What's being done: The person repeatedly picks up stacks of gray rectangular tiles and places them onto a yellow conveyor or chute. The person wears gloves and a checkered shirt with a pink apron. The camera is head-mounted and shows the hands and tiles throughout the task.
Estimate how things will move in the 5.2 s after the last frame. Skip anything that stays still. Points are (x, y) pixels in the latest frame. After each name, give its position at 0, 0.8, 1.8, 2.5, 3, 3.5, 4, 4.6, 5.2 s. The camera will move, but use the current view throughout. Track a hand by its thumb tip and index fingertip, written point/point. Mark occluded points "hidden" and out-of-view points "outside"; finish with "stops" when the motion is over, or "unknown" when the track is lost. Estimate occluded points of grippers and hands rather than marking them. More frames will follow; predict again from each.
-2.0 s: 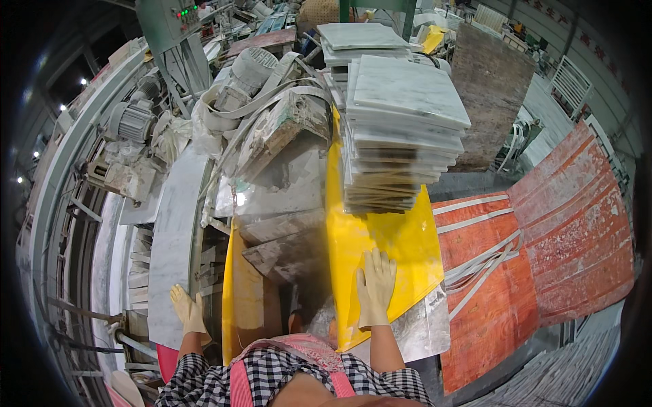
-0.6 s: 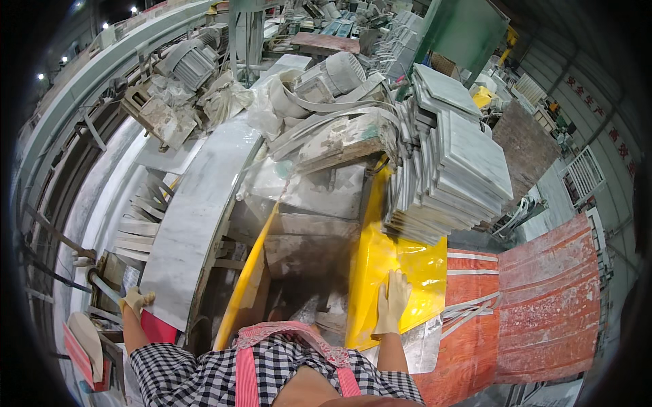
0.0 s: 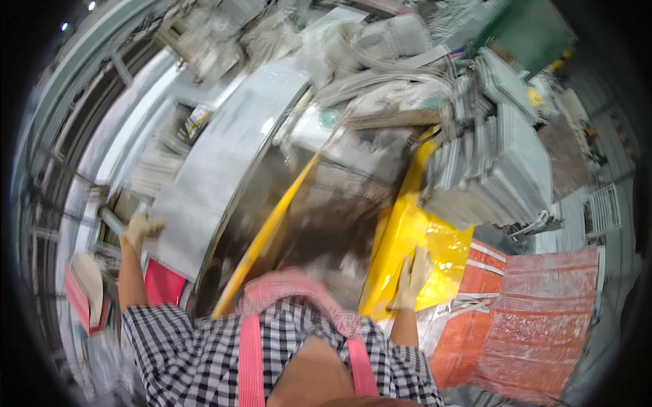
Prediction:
gray marble tile: (183, 242) (253, 89) (534, 152) (535, 153) (520, 142) stops
gray marble tile: (212, 185) (212, 185) (212, 185) (212, 185) (210, 189) (202, 185) (199, 140) (553, 149) (550, 169)
left hand: (161, 219)/(159, 219) (185, 95)/(193, 81) (520, 102)/(502, 91) (513, 134)/(504, 124) (205, 160)/(193, 158) (181, 177)/(171, 178) (169, 127)/(169, 133) (466, 59)/(453, 60) (511, 112)/(490, 118)
right hand: (408, 261)/(419, 248) (434, 253)/(442, 243) (549, 184)/(546, 180) (553, 186)/(549, 182) (502, 252)/(506, 238) (429, 259)/(424, 253) (499, 229)/(506, 215) (541, 166)/(541, 160) (550, 176)/(544, 166)

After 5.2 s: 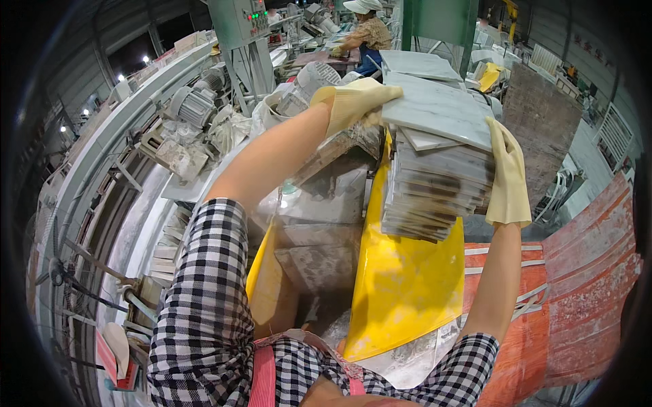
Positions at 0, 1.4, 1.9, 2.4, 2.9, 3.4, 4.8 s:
gray marble tile: (438, 110) (459, 114) (450, 110) (453, 109) (450, 113) (455, 114) (444, 106)
left hand: (405, 91)/(391, 111) (417, 92)/(410, 94) (422, 99)/(409, 93) (425, 94)/(413, 87) (422, 96)/(402, 82) (427, 96)/(405, 82) (230, 255)/(225, 244)
right hand: (492, 123)/(487, 119) (498, 129)/(498, 122) (503, 130)/(502, 122) (508, 131)/(508, 127) (498, 137)/(500, 122) (508, 133)/(502, 121) (371, 289)/(374, 270)

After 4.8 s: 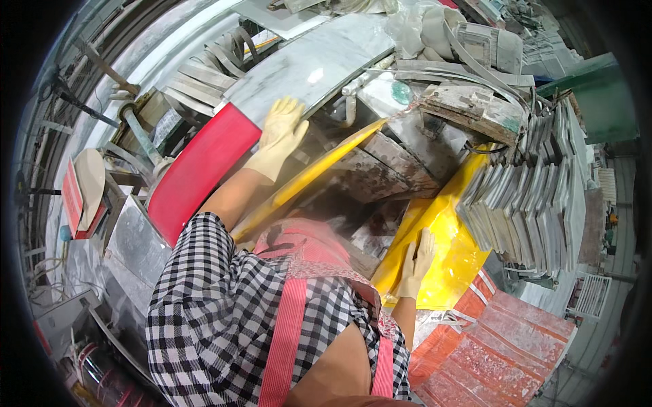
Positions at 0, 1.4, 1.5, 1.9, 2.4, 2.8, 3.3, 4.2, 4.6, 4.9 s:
left hand: (304, 123)/(303, 107) (296, 125)/(291, 102) (296, 125)/(292, 103) (295, 125)/(292, 102) (296, 125)/(291, 102) (294, 124)/(289, 101) (290, 120)/(285, 99) (279, 104)/(276, 83) (279, 115)/(277, 93) (283, 120)/(280, 98)

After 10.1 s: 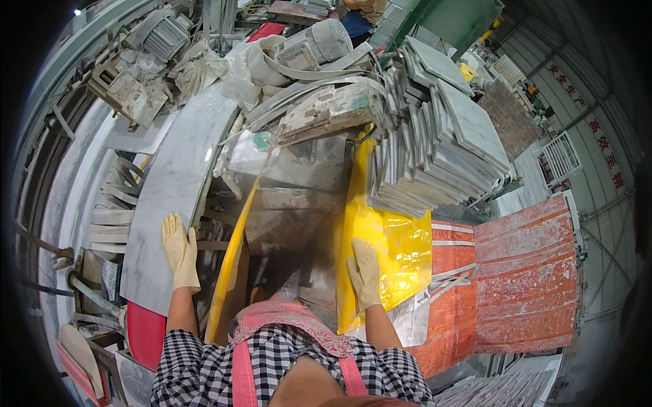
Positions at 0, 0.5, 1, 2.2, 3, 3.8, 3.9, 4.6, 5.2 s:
left hand: (188, 229)/(175, 214) (188, 229)/(175, 214) (184, 227)/(172, 213) (260, 149)/(256, 130) (330, 2)/outside (374, 60)/(368, 38) (369, 60)/(364, 39) (364, 86)/(363, 70) (342, 140)/(348, 125)

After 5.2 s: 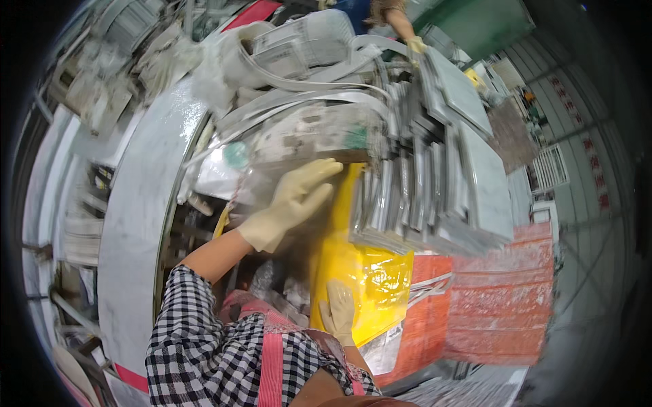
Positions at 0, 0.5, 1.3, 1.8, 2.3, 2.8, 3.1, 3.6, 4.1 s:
left hand: (328, 188)/(338, 167) (317, 193)/(327, 175) (319, 211)/(331, 197) (334, 248)/(348, 241) (334, 331)/(337, 321) (351, 341)/(354, 330) (365, 326)/(366, 315) (401, 277)/(404, 264) (399, 286)/(400, 275)
right hand: (322, 301)/(330, 283) (327, 304)/(336, 285) (326, 304)/(336, 286) (323, 299)/(328, 281) (333, 312)/(343, 302) (369, 336)/(373, 320) (411, 312)/(414, 298) (465, 206)/(485, 191) (437, 151)/(445, 145)

